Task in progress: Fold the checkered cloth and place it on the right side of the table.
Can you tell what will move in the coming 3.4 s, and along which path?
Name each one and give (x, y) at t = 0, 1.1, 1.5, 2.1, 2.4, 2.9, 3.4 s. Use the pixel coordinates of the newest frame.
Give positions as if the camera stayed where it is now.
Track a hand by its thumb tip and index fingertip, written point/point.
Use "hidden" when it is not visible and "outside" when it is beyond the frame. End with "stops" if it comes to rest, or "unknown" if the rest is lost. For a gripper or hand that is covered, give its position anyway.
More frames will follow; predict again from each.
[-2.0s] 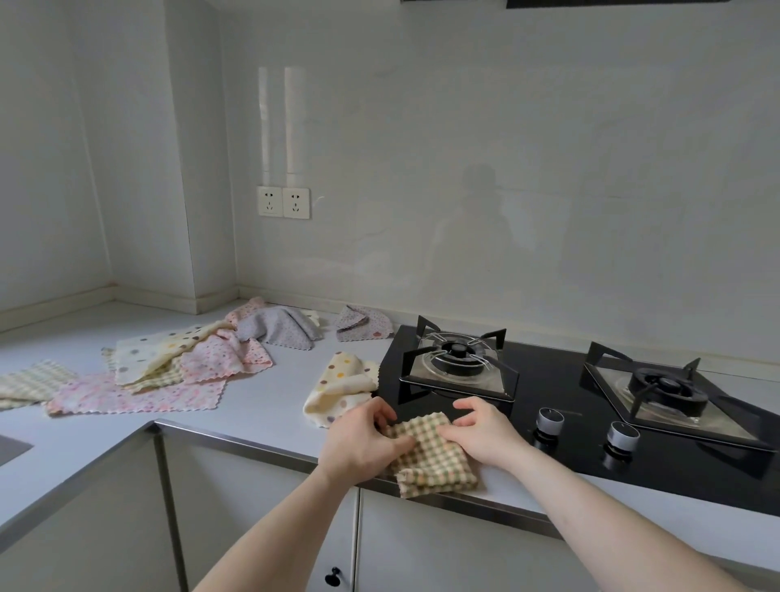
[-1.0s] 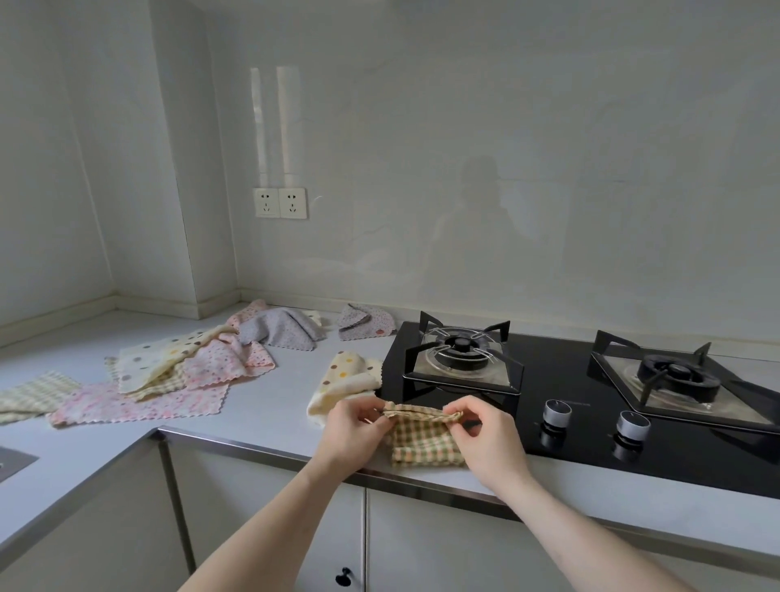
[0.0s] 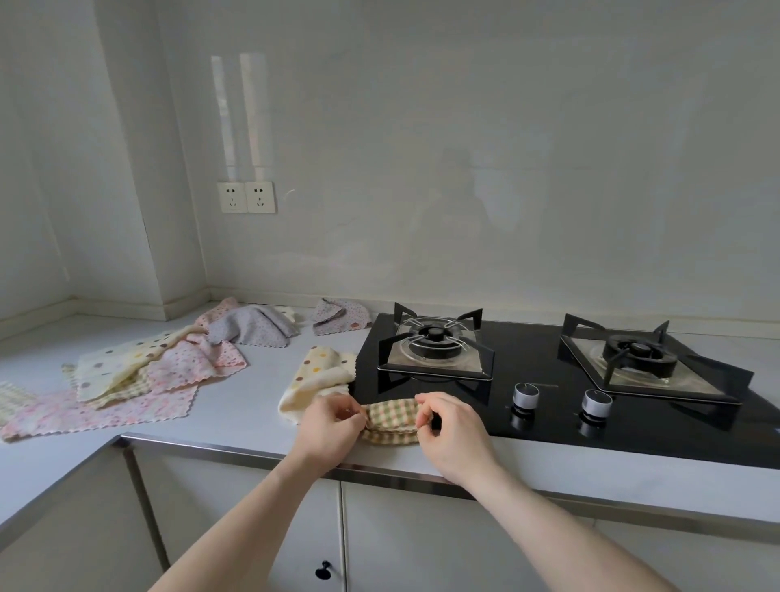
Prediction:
green checkered cloth: (391, 421) (407, 457) (374, 410) (454, 346) (600, 335) outside outside
left hand: (357, 418)/(364, 429) (371, 422)/(368, 413) (340, 343)/(336, 333) (419, 223)/(415, 236) (579, 171)/(574, 200) outside outside
right hand: (427, 426)/(422, 430) (415, 433)/(411, 408) (382, 346)/(388, 344) (487, 216)/(497, 222) (672, 196)/(675, 207) outside outside

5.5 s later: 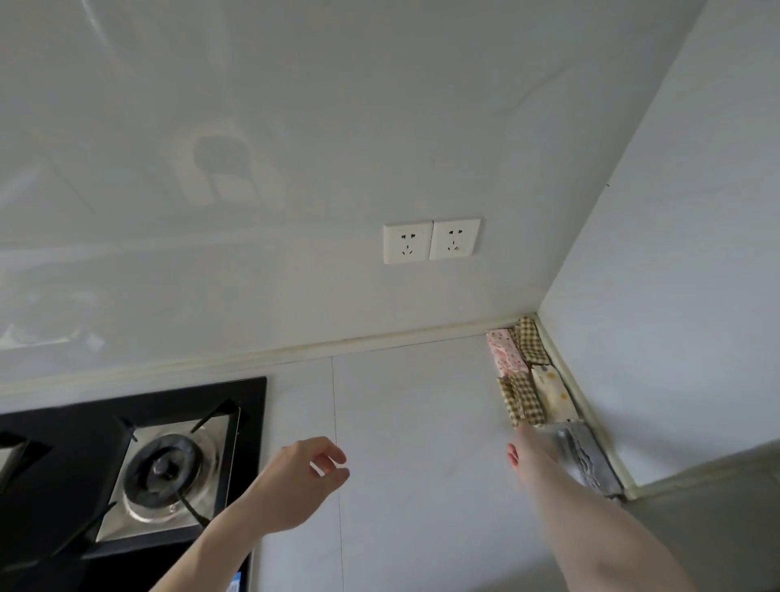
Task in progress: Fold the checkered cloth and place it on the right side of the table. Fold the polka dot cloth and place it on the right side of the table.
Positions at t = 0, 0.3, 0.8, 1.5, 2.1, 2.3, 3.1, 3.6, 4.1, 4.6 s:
left hand: (346, 469)/(345, 466) (289, 509)/(290, 500) outside outside outside outside outside outside outside outside
right hand: (516, 425)/(514, 434) (418, 441)/(424, 452) outside outside outside outside outside outside outside outside

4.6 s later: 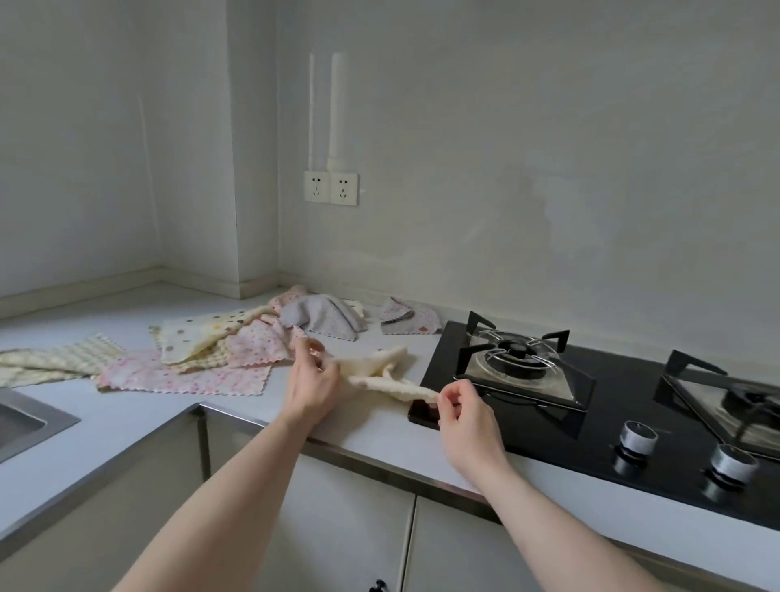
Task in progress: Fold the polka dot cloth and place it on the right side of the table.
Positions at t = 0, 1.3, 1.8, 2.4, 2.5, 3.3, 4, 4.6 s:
cream polka dot cloth: (378, 375) (391, 398) (419, 405) (432, 436) (432, 435) (439, 422) (438, 431) (436, 427)
left hand: (332, 363)/(326, 352) (355, 392)/(341, 401) (367, 314)/(331, 333) (365, 345)/(366, 370) (371, 343)/(377, 358) (379, 374)/(377, 377) (372, 423)/(362, 431) (383, 399)/(362, 382)
right hand: (444, 396)/(440, 404) (457, 393)/(456, 413) (534, 301)/(526, 324) (526, 350)/(527, 366) (528, 347)/(524, 359) (518, 407)/(517, 408) (517, 437)/(514, 444) (513, 403)/(514, 405)

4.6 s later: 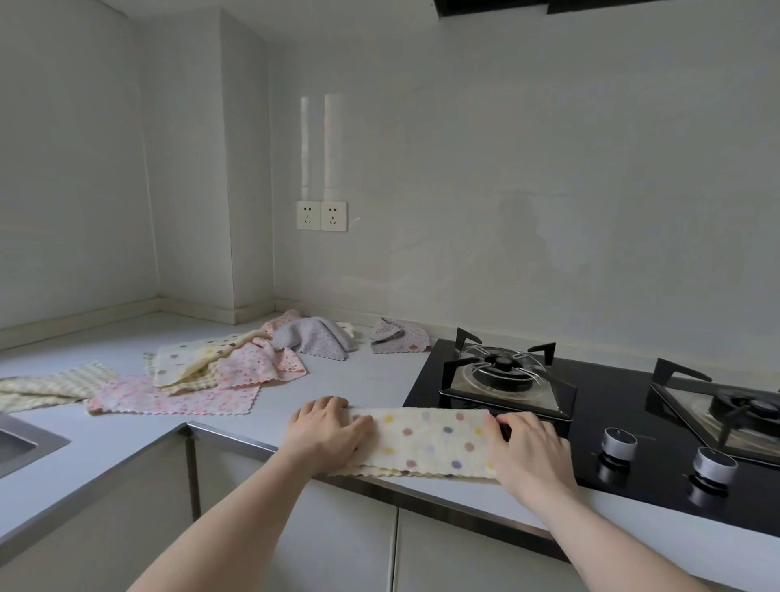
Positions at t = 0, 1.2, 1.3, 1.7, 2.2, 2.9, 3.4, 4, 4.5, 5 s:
cream polka dot cloth: (420, 442) (429, 442) (428, 439) (396, 439) (381, 438) (383, 445) (386, 439) (385, 424) stops
left hand: (365, 414)/(347, 399) (360, 415)/(350, 405) (358, 415)/(350, 405) (346, 413)/(350, 404) (349, 411)/(352, 411) (371, 436)/(361, 414) (360, 413)/(356, 412) (351, 419)/(358, 415) (345, 410)/(352, 423) (374, 420)/(350, 394)
right hand: (492, 412)/(496, 416) (495, 414)/(502, 404) (489, 401)/(493, 390) (405, 389)/(424, 361) (397, 404)/(398, 391) (411, 431)/(410, 395) (417, 422)/(414, 413) (418, 427)/(415, 423) (407, 430)/(412, 446) (402, 421)/(427, 436)

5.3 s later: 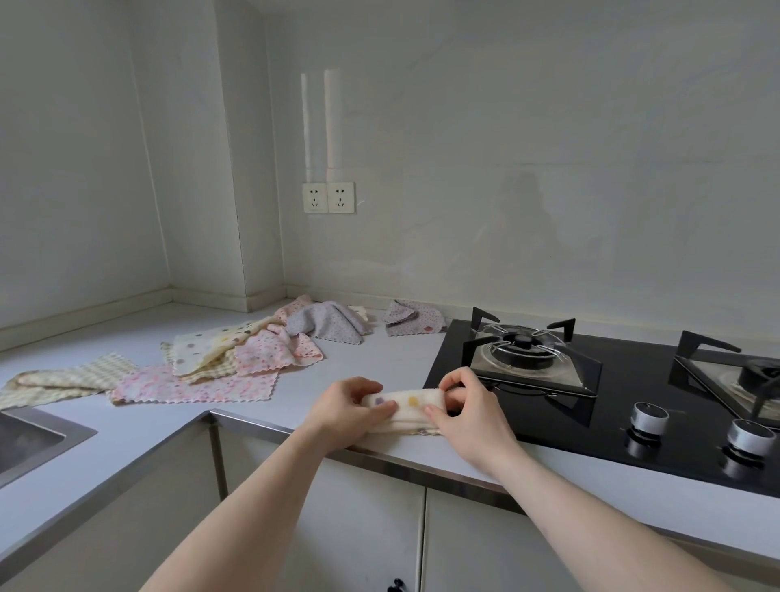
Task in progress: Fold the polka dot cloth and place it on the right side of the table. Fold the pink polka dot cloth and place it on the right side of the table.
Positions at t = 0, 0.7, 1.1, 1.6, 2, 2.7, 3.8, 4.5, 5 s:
cream polka dot cloth: (405, 410) (407, 417) (403, 402) (431, 214) (719, 131) outside outside outside outside
left hand: (396, 404)/(382, 389) (390, 407)/(376, 415) (389, 391)/(379, 399) (411, 205)/(403, 202) (696, 63)/(661, 106) outside outside outside outside
right hand: (426, 408)/(442, 393) (427, 414)/(422, 402) (420, 402)/(417, 385) (474, 192)/(484, 196) outside outside outside outside outside

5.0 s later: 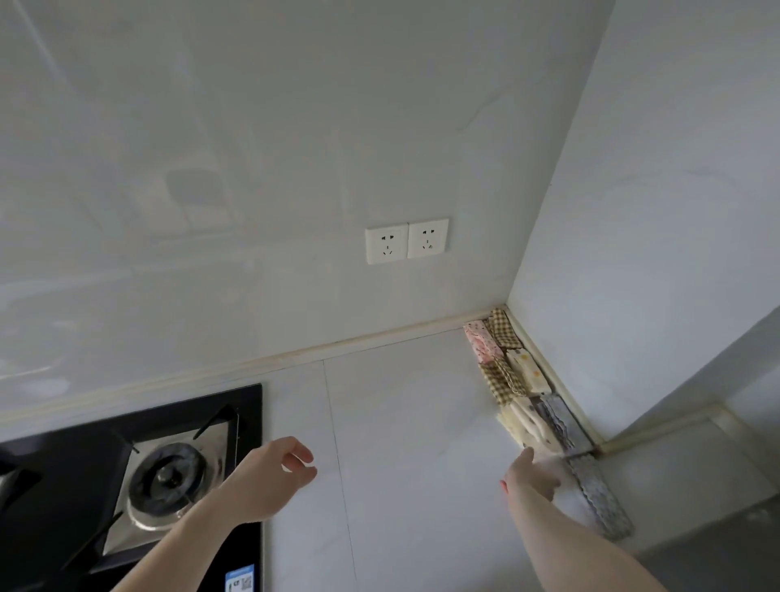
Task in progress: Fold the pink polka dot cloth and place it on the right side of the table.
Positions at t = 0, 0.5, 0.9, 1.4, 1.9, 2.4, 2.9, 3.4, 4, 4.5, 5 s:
left hand: (312, 471)/(310, 465) outside outside outside unknown
right hand: (526, 456)/(532, 479) (255, 529)/(273, 508) outside outside outside outside outside outside outside outside outside

